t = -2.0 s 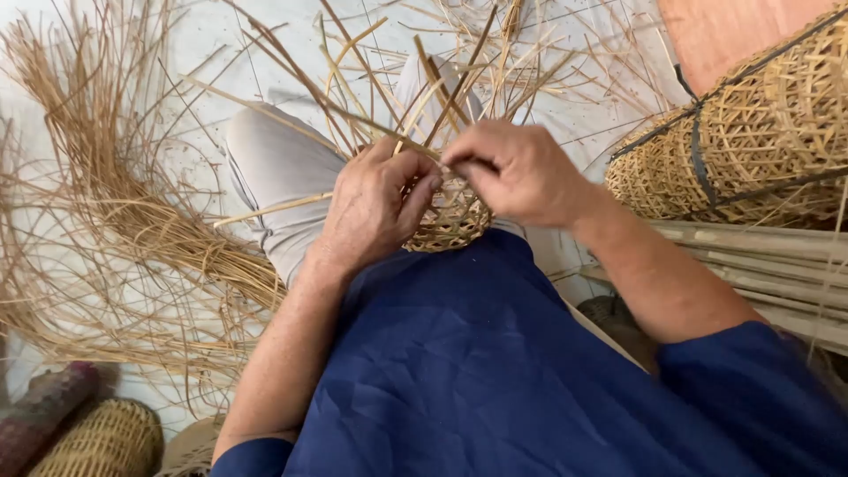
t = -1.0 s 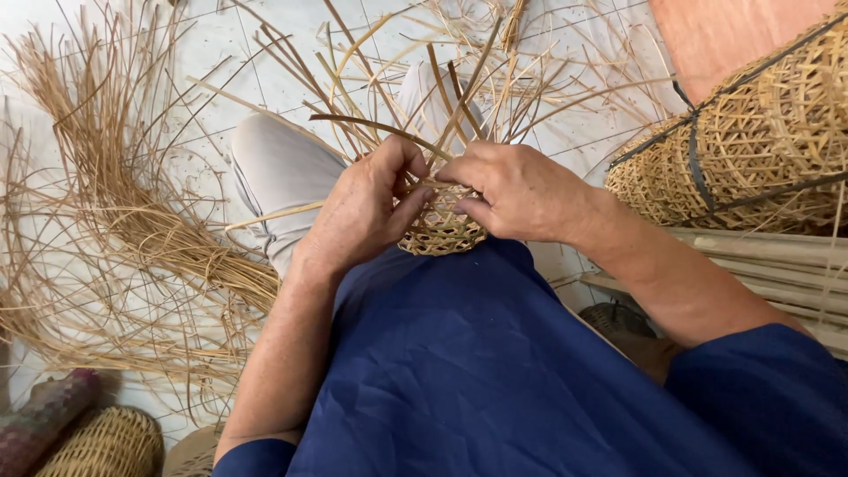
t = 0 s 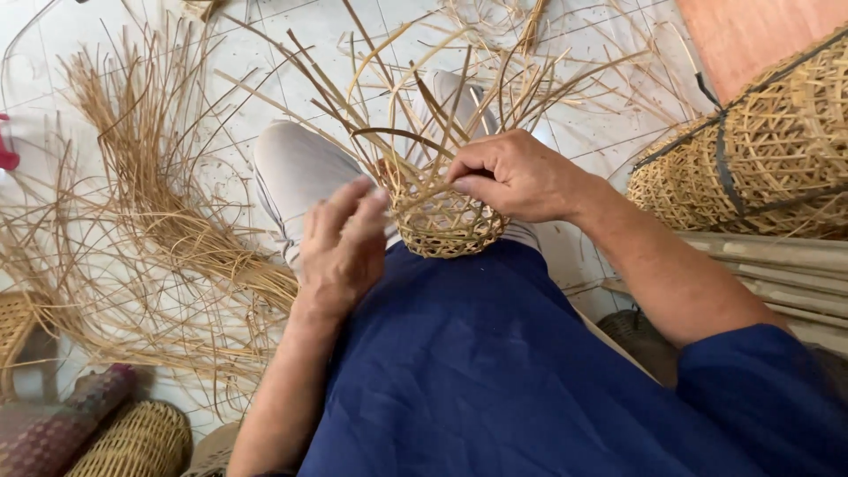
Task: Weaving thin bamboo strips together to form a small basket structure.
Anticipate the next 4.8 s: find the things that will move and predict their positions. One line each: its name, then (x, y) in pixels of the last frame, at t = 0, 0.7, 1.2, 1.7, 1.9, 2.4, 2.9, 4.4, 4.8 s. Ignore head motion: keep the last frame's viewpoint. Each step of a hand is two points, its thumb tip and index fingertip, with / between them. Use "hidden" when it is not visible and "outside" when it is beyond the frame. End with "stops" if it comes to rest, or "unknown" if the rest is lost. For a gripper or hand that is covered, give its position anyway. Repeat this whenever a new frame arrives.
small unfinished woven bamboo basket: (447, 212) (451, 213) (451, 214) (450, 215) (453, 217) (453, 208) (452, 212) (470, 216) (464, 218)
left hand: (378, 221)/(386, 192) (412, 162)/(425, 159) (427, 180)/(413, 201) (414, 171)/(391, 165) (403, 198)/(398, 177) (372, 248)/(381, 232) (406, 171)/(403, 179) (455, 200)/(466, 192) (439, 209)/(445, 205)
right hand: (458, 180)/(463, 194) (452, 183)/(459, 199) (449, 191)/(458, 197) (447, 193)/(448, 198) (447, 193)/(457, 197) (462, 182)/(463, 198) (462, 190)/(463, 204) (468, 188)/(467, 195) (461, 195)/(464, 204)

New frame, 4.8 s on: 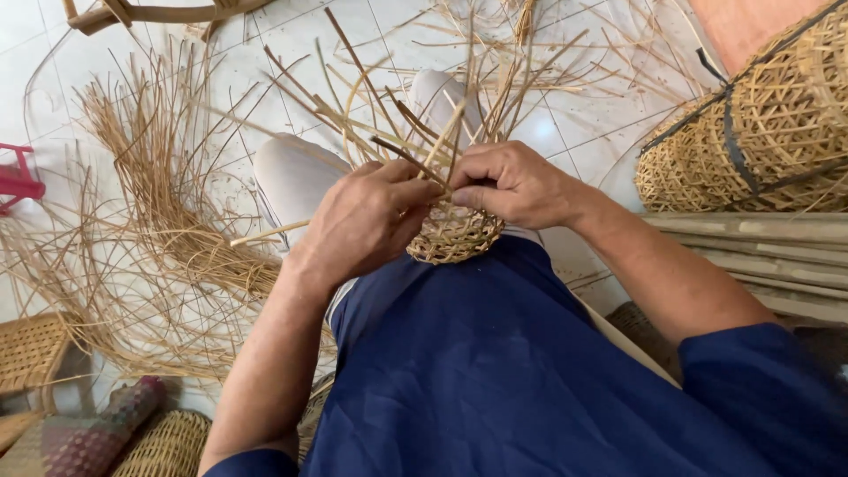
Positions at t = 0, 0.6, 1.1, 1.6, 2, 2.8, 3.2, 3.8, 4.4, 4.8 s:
small unfinished woven bamboo basket: (453, 217) (456, 216) (456, 217) (456, 216) (454, 216) (452, 214) (446, 207) (444, 220) (469, 222) (459, 200)
left hand: (427, 211)/(434, 206) (437, 203)/(429, 203) (444, 198)/(445, 196) (443, 193)/(444, 191) (441, 187)/(446, 189) (439, 195)/(439, 192) (422, 189)/(424, 184) (431, 196)/(429, 195) (466, 209)/(464, 210) (471, 223)/(460, 227)
right hand: (449, 195)/(453, 204) (452, 188)/(451, 200) (457, 194)/(460, 206) (469, 186)/(453, 176) (469, 170)/(453, 169) (437, 168)/(434, 168) (488, 153)/(453, 131) (453, 190)/(410, 154) (510, 208)/(473, 181) (595, 217)/(583, 223)

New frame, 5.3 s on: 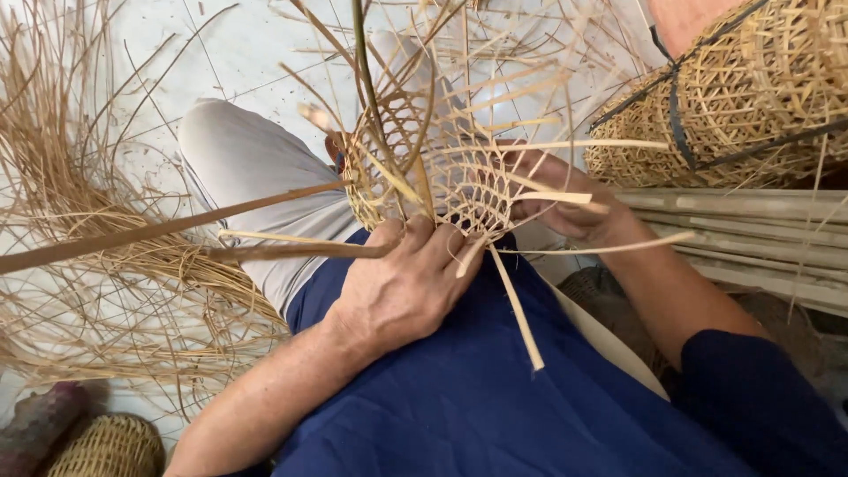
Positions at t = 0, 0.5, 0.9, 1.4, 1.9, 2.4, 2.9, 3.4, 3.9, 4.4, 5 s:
small unfinished woven bamboo basket: (432, 172) (431, 170) (442, 169) (437, 201) (426, 206) (421, 203) (422, 198) (429, 200) (419, 204) stops
left hand: (471, 258)/(483, 230) (460, 254)/(475, 228) (454, 195)/(444, 194) (429, 180)/(429, 181) (423, 185)/(421, 185) (415, 193)/(413, 170) (412, 189)/(410, 152) (416, 187)/(414, 165) (387, 195)/(409, 168) (403, 146)/(408, 158) (366, 147)/(380, 153)
right hand: (528, 188)/(487, 159) (515, 201)/(476, 152) (520, 178)/(510, 151) (461, 175)/(444, 158) (455, 156)/(438, 172) (430, 183)/(436, 181) (427, 193)/(434, 173) (429, 170)/(442, 181) (409, 173)/(423, 190) (419, 172)/(425, 182) (409, 176)/(421, 180)

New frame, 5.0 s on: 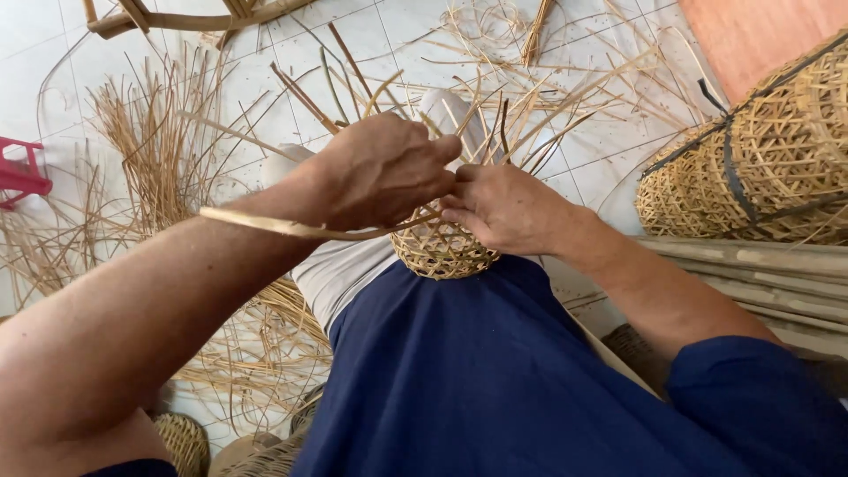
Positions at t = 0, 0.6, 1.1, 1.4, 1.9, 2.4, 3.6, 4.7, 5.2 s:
small unfinished woven bamboo basket: (444, 231) (437, 231) (439, 232) (442, 234) (435, 231) (438, 233) (451, 230) (461, 229) (462, 228)
left hand: (402, 184)/(415, 189) (401, 196)/(410, 193) (417, 198)/(409, 181) (404, 213)/(378, 213) (386, 262)/(380, 255) (397, 159)/(377, 175) (445, 213)/(439, 205) (446, 201)/(457, 202) (450, 202)/(461, 199)
right hand: (439, 210)/(451, 215) (436, 213)/(446, 221) (443, 219)/(449, 215) (444, 226)/(425, 216) (445, 210)/(455, 222) (454, 226)/(448, 221) (465, 225)/(466, 218) (474, 214)/(472, 207) (477, 210)/(471, 201)

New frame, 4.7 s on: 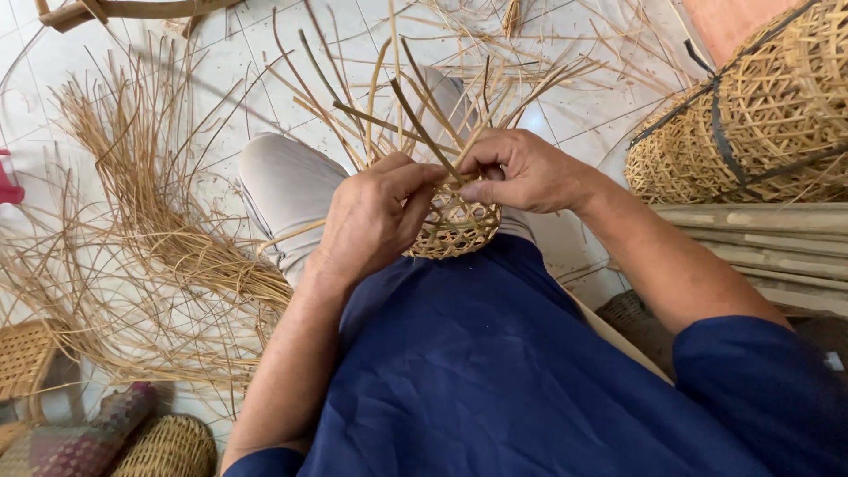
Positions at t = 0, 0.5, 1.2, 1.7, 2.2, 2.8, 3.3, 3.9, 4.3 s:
right hand: (463, 194)/(460, 188) (466, 190)/(459, 181) (453, 151)/(449, 142) (456, 164)/(451, 162) (478, 159)/(484, 130) (430, 163)/(429, 134) (436, 161)/(426, 144) (446, 157)/(445, 166) (473, 115)/(477, 85)

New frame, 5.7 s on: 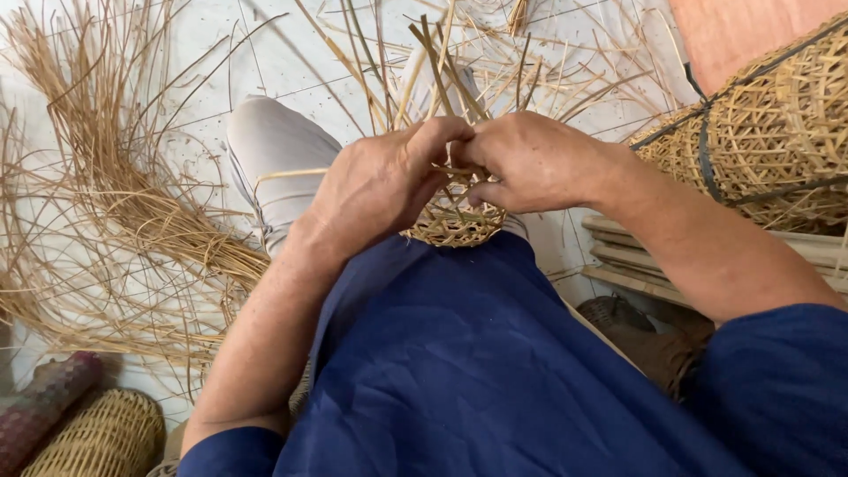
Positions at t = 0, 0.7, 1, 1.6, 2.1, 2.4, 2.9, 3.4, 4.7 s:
left hand: (446, 179)/(462, 132) (431, 143)/(461, 136) (449, 150)/(479, 136) (440, 208)/(440, 170) (456, 237)/(439, 182) (457, 238)/(435, 186) (430, 204)/(423, 157) (423, 169)/(422, 155) (427, 134)/(421, 132)
right hand: (457, 194)/(475, 181) (455, 177)/(469, 187) (455, 180)/(479, 190) (456, 167)/(479, 182) (448, 179)/(475, 196) (445, 178)/(480, 195) (447, 159)/(465, 183) (448, 170)/(460, 188) (456, 170)/(460, 184)

